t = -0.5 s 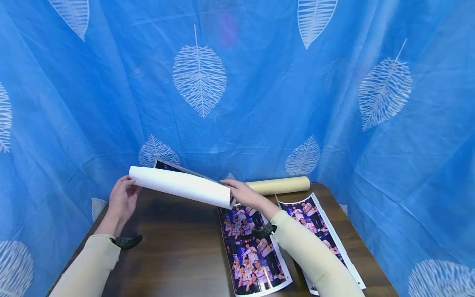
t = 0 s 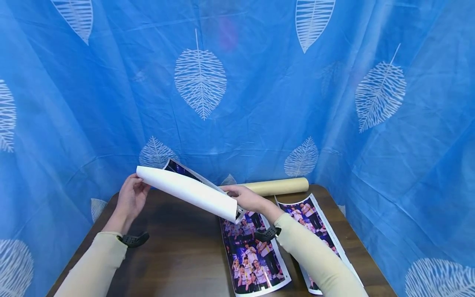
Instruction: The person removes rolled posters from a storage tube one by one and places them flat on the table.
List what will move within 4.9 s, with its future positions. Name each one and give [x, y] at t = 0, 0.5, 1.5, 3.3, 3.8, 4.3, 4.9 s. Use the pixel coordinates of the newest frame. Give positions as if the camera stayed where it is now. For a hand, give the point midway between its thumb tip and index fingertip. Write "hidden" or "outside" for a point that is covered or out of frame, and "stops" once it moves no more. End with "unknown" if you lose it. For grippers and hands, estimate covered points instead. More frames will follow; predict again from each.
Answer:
photo poster with white back and border: [189, 191] [191, 200] [187, 204] [169, 242] stops
left hand: [143, 175] [146, 177] [154, 189] [147, 228] [148, 229] [149, 234] [150, 240]
right hand: [221, 194] [222, 198] [222, 196] [199, 233] [201, 238] [203, 245] [197, 242]

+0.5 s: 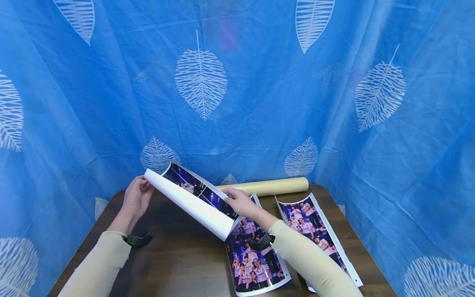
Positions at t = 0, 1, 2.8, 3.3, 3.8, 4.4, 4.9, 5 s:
photo poster with white back and border: [191, 200] [188, 203] [170, 241] stops
left hand: [147, 177] [155, 189] [148, 227] [149, 228] [150, 233] [151, 240] [150, 243] [150, 245]
right hand: [222, 197] [223, 196] [200, 233] [202, 237] [203, 244] [198, 242] stops

